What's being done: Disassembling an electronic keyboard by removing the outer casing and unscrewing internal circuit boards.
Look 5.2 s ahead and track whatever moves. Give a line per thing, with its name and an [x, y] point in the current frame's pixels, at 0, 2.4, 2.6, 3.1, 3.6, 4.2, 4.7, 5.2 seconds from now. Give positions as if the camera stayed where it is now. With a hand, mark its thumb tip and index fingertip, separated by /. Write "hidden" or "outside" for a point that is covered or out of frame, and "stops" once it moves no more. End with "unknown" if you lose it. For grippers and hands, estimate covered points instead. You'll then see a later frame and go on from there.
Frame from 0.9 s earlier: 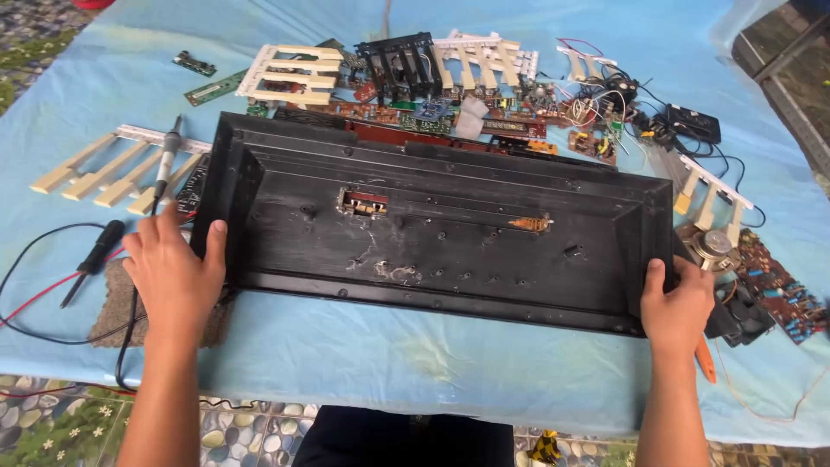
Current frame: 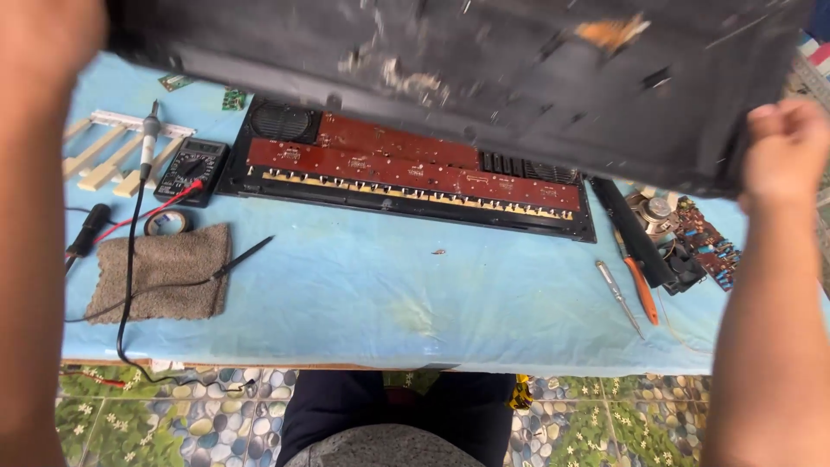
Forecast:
black plastic keyboard back cover: [454, 71] outside outside outside stops
long black plastic strip: [630, 233] [630, 233] [630, 233] [630, 233] [630, 233] [613, 221] [636, 207] [549, 86]
right hand: [761, 109]/[773, 112] [459, 16]/[464, 31] [457, 21]/[465, 36] outside/[439, 7] [472, 28]/[466, 40] [623, 238]/[641, 221] [656, 241]/[673, 236] [563, 111]/[570, 112]

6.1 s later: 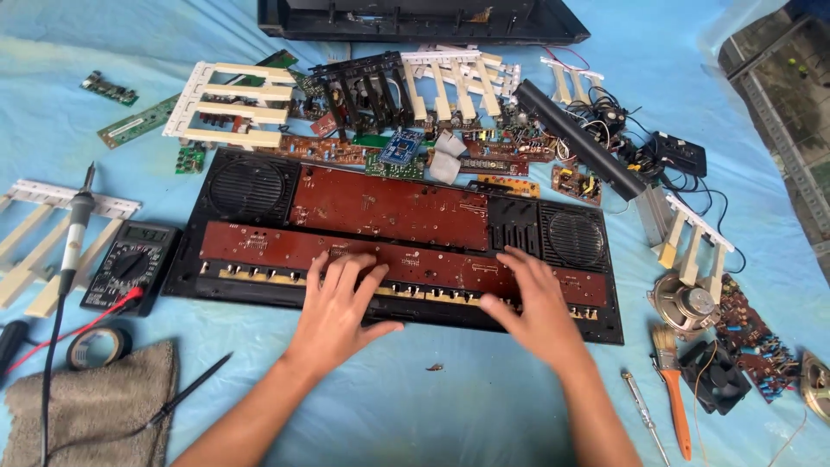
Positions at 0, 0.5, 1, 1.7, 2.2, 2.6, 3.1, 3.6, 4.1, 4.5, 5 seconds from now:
open keyboard body with red circuit boards: [402, 246] [403, 251] [407, 276] stops
clear-handled tester screwdriver: [643, 413] [643, 413] [643, 413] [643, 413] [643, 413] [643, 413] [643, 413] [643, 413] [641, 398] [617, 352] [468, 298]
left hand: [397, 328]/[384, 269] [374, 332]/[352, 237] [378, 361]/[350, 260] [406, 379]/[388, 273] [411, 367]/[391, 273] [412, 366]/[393, 274] [413, 366]/[394, 274] [412, 368]/[399, 277] [411, 369]/[399, 280] [415, 359]/[395, 275] [407, 368]/[391, 278]
right hand: [482, 299]/[497, 255] [472, 344]/[501, 264] [479, 353]/[495, 280] [443, 347]/[454, 278] [444, 336]/[453, 296] [474, 320]/[483, 293] [474, 325]/[484, 292] [623, 304]/[603, 307] [641, 402]/[653, 396] [632, 335]/[673, 312] [474, 293]/[495, 280]

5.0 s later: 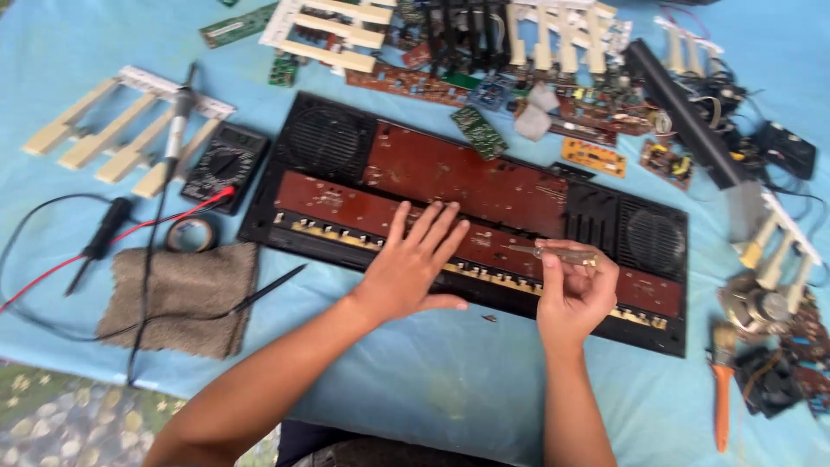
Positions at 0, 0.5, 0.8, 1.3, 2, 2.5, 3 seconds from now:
clear-handled tester screwdriver: [555, 254] [597, 255] [597, 245] [593, 243] [616, 268] [593, 280] [610, 285]
left hand: [465, 314]/[464, 226] [474, 309]/[470, 221] [475, 306]/[470, 219] [475, 307]/[473, 219] [458, 234]/[462, 206] [477, 303]/[477, 219] [476, 305]/[476, 221]
right hand: [550, 253]/[575, 244] [562, 260]/[617, 255] [561, 246]/[605, 245] [557, 250]/[591, 237] [562, 241]/[552, 220] [536, 262]/[553, 246] [557, 269]/[548, 245]

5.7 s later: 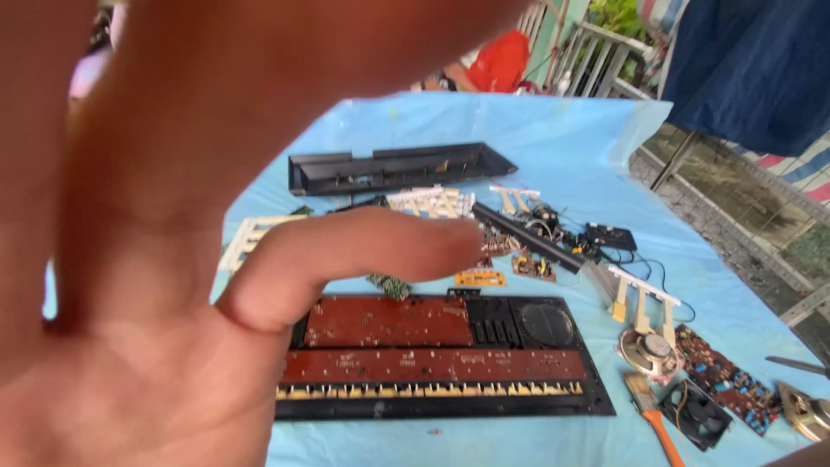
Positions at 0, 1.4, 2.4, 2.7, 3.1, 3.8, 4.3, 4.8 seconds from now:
clear-handled tester screwdriver: hidden hidden [438, 319] [447, 324] [446, 346] [443, 345] [439, 351] [429, 343]
left hand: [105, 266]/[135, 191] [49, 398]/[111, 206] [383, 374]/[368, 339] [383, 377]/[367, 343] [396, 396]/[372, 350] stops

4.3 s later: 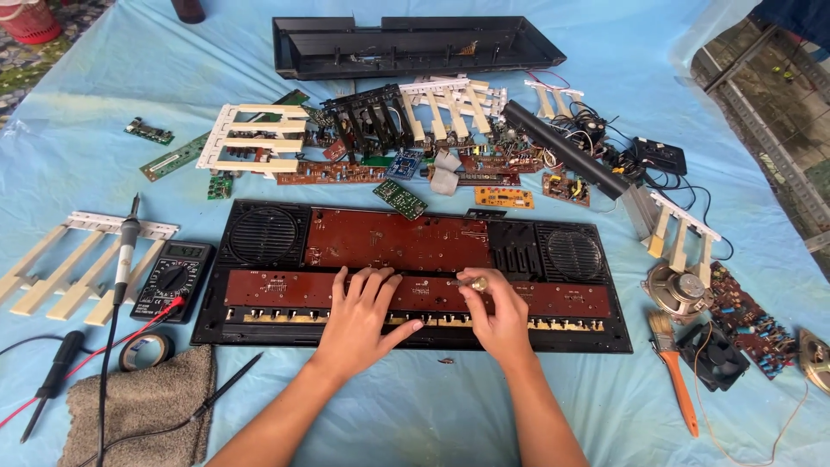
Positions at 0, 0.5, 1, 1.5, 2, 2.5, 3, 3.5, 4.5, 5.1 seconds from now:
clear-handled tester screwdriver: [472, 283] [461, 275] [477, 274] [470, 259] [467, 267] [462, 270] [465, 271] [462, 273] [464, 270] [462, 264]
right hand: [465, 285]/[466, 270] [464, 281]/[450, 277] [484, 278]/[467, 278] [464, 263]/[473, 234] [495, 226]/[479, 264] [477, 231]/[479, 269] [498, 237]/[477, 273] [470, 249]/[487, 280] [497, 237]/[469, 273] [468, 226]/[467, 272]

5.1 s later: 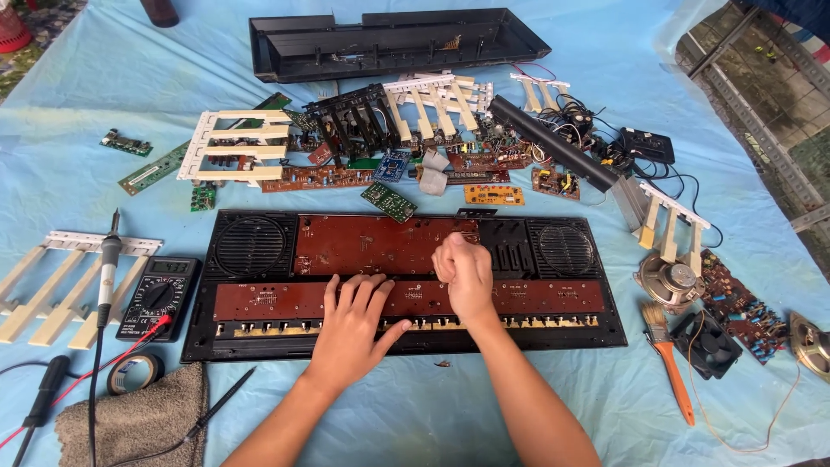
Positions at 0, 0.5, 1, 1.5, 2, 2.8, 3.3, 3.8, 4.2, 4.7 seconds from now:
clear-handled tester screwdriver: [450, 270] [457, 272] [454, 277] [429, 279] [424, 280] [427, 281] [427, 278] [423, 281] [421, 274] [426, 279]
right hand: [454, 232]/[456, 278] [460, 231]/[472, 278] [485, 232]/[465, 278] [440, 236]/[434, 284] [432, 243]/[433, 287] [442, 241]/[435, 286] [437, 234]/[456, 275] [436, 243]/[434, 290] [425, 238]/[445, 279] [465, 241]/[435, 277]

